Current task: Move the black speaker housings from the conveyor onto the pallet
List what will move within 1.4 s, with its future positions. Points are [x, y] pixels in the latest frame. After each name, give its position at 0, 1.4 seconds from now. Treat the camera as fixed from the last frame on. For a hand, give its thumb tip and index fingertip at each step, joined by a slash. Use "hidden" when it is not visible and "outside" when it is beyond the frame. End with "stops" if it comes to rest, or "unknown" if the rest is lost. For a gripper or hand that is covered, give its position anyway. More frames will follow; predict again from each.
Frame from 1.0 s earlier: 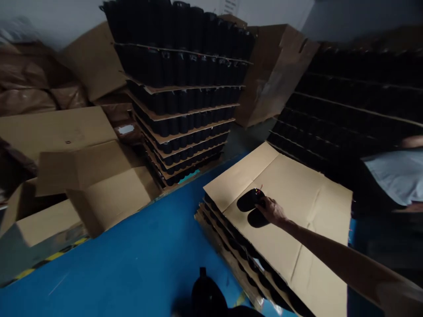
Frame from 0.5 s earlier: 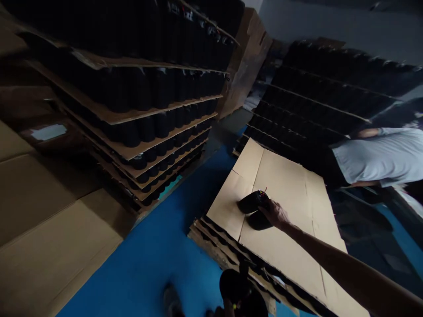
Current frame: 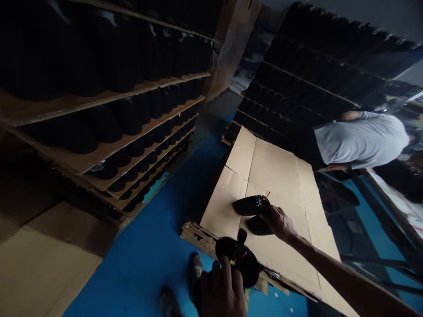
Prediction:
black speaker housing: [252, 205] [240, 212]
black speaker housing: [237, 261] [219, 209]
left hand: [232, 279]/[234, 271] [220, 218]/[220, 217]
right hand: [261, 212]/[263, 210] [246, 223]/[247, 218]

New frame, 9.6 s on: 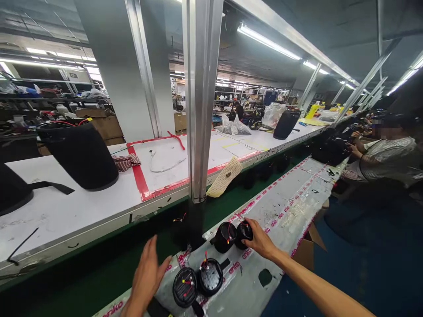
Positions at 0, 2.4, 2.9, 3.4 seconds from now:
right hand: [245, 240]/[241, 218] outside outside outside

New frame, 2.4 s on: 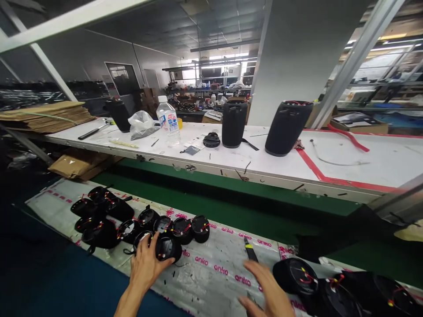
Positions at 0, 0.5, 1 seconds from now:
black speaker housing: [200, 228] [181, 230] [192, 228]
black speaker housing: [142, 242] [147, 244] [144, 257]
left hand: [168, 254]/[157, 232] [146, 258]/[149, 231] [145, 258]/[145, 245]
right hand: [228, 280]/[225, 248] [188, 243]/[184, 230] [199, 237]/[198, 229]

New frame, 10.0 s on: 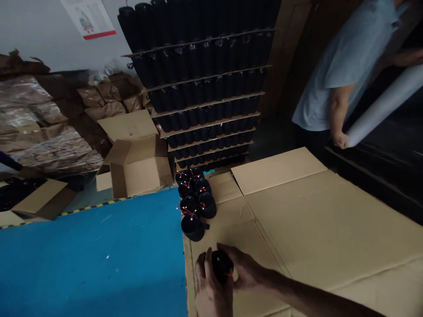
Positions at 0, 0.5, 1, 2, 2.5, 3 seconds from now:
black speaker housing: [221, 266] [218, 241] [216, 225] [212, 227] stops
black speaker housing: [193, 227] [193, 227] [193, 227] [200, 231] stops
left hand: [217, 268]/[210, 249] [202, 274]/[195, 257] [210, 283]/[201, 260] [204, 246]/[198, 230] [193, 252]/[187, 238] [174, 224]/[173, 218]

